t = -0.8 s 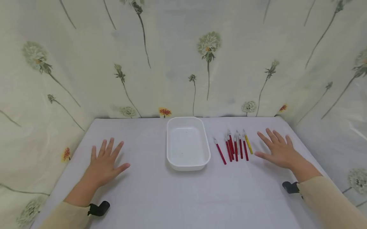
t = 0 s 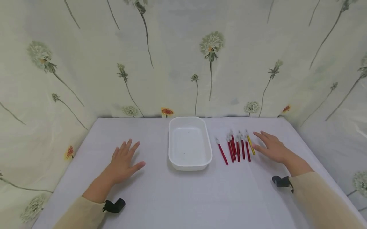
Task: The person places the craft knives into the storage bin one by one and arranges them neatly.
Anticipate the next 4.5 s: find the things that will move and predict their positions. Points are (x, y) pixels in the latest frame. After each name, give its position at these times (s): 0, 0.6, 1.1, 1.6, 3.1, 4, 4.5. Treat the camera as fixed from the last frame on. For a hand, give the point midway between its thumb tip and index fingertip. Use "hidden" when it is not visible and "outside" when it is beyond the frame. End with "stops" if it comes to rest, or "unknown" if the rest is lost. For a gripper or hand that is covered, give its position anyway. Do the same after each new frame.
yellow craft knife: (251, 143) (251, 143) (251, 143) (251, 143) (253, 143) (253, 140) (243, 138)
left hand: (151, 151) (162, 150) (171, 148) (178, 149) stops
right hand: (257, 139) (256, 140) (254, 139) (254, 139) (255, 140) (256, 136) (246, 133)

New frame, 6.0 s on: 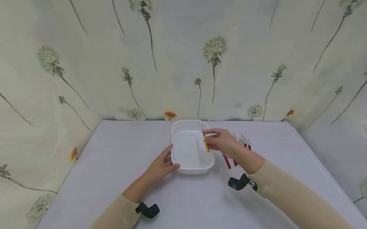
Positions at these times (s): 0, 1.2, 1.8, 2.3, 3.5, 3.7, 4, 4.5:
yellow craft knife: (205, 141) (182, 142) (182, 146) (181, 147) (178, 148) stops
right hand: (210, 136) (188, 140) (187, 143) (187, 143) (190, 140) (193, 140) (202, 138) (221, 137)

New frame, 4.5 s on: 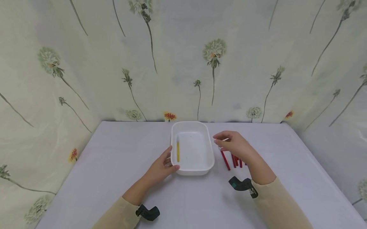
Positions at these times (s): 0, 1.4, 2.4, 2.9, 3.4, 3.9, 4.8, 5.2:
red craft knife: (249, 154) (249, 154) (251, 155) (251, 155) (251, 152) (246, 149) (227, 144) (215, 143)
right hand: (220, 139) (252, 147) (254, 151) (254, 150) (253, 148) (248, 142) (230, 137) (219, 137)

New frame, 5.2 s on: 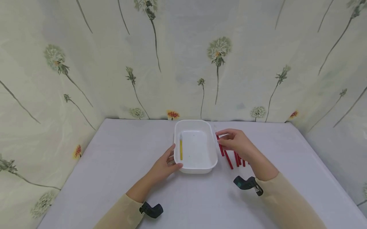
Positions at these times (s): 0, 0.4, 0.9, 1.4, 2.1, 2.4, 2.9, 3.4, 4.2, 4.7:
red craft knife: (220, 143) (207, 144) (196, 144) (189, 145) (187, 145) (187, 146) (187, 146) (186, 147) stops
right hand: (223, 137) (211, 138) (201, 140) (194, 141) (192, 142) (192, 143) (192, 143) (191, 143) (193, 142) (196, 137)

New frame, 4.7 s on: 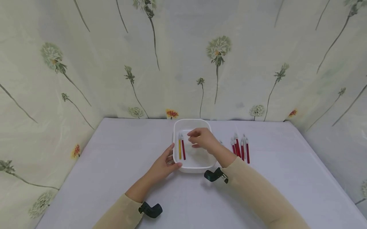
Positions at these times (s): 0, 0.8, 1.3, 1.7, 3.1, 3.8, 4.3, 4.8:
right hand: (195, 137) (214, 133) (230, 133) (240, 138) (251, 147) stops

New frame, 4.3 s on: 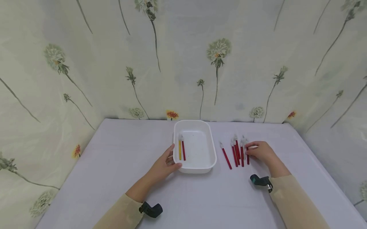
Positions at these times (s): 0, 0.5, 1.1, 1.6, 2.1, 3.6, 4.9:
red craft knife: (248, 153) (248, 152) (249, 151) (250, 149) (245, 147) (211, 145) (189, 145)
right hand: (250, 149) (251, 148) (253, 146) (253, 143) (248, 140) (216, 139) (195, 140)

